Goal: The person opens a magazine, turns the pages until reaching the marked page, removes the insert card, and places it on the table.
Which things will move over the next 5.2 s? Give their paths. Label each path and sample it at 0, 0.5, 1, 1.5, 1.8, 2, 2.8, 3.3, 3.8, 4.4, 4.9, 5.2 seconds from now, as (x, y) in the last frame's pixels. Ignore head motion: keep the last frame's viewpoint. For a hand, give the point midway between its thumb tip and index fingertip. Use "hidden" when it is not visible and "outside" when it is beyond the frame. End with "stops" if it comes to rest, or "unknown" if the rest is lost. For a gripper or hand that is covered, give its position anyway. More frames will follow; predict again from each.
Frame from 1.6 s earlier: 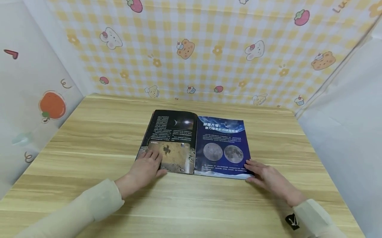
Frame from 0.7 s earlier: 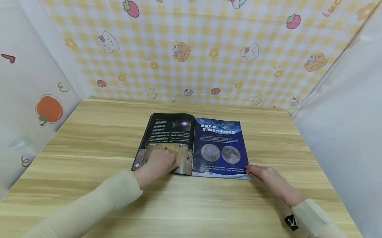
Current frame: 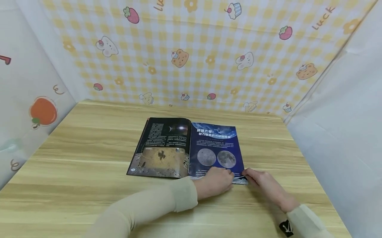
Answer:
left hand: (229, 184) (236, 174) (239, 170) (220, 169) (212, 168) (203, 168) (159, 168) (153, 170) (158, 166) (195, 171) (226, 180) (230, 177)

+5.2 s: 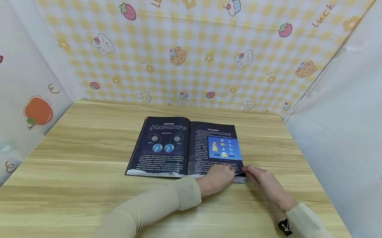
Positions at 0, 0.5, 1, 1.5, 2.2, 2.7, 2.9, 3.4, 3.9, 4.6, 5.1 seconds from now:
left hand: (229, 176) (233, 166) (229, 165) (216, 164) (199, 166) (180, 167) (173, 167) (156, 168) (152, 168) (162, 165) (215, 177)
right hand: (244, 174) (247, 170) (238, 177) (237, 178) (238, 179) (238, 178) (238, 178) (237, 179) (239, 178) stops

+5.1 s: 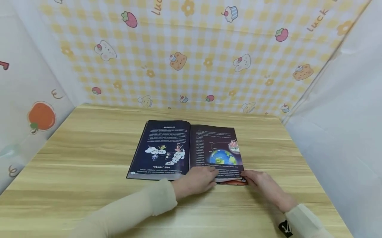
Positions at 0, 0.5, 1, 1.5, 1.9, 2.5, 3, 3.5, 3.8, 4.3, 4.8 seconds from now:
left hand: (215, 178) (232, 178) (232, 169) (233, 166) (227, 165) (205, 165) (188, 166) (165, 168) (161, 168) (154, 173) (154, 173)
right hand: (242, 178) (243, 177) (246, 171) (239, 178) (238, 179) (238, 180) (239, 180) (238, 179) (237, 180) (237, 180) (239, 177)

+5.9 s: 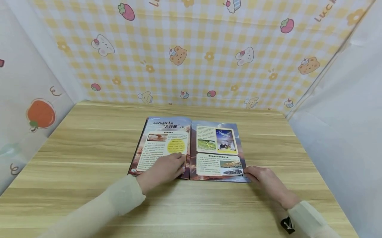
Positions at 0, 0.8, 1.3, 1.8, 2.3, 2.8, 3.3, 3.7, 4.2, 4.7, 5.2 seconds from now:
left hand: (183, 166) (229, 177) (233, 172) (233, 160) (225, 167) (215, 166) (195, 169) (180, 168) (163, 168) (157, 171) (158, 171)

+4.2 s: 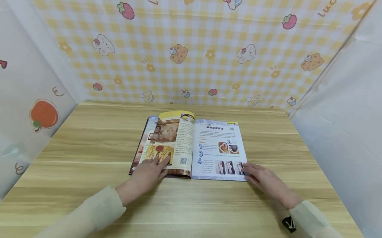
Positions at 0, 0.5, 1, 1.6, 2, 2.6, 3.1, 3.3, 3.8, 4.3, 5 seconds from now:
left hand: (164, 167) (159, 170) (160, 170) (160, 170) (158, 174) (163, 171) (197, 171) (210, 175) (235, 167) (232, 155) (214, 153)
right hand: (242, 175) (241, 176) (244, 174) (245, 173) (247, 173) (248, 173) (249, 171) (250, 171) (250, 168) (251, 162) (240, 178)

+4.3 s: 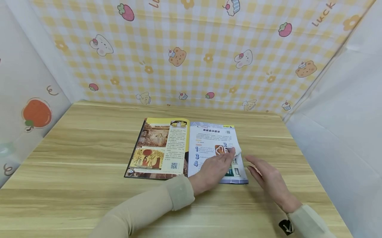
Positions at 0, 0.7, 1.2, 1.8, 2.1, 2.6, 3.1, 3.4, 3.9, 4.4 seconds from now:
left hand: (229, 158) (211, 156) (206, 165) (188, 169) (176, 171) (164, 172) (163, 176) stops
right hand: (247, 165) (236, 180) (236, 180) (236, 180) (236, 179) (237, 180) (240, 178) (240, 177) (242, 173) (242, 173)

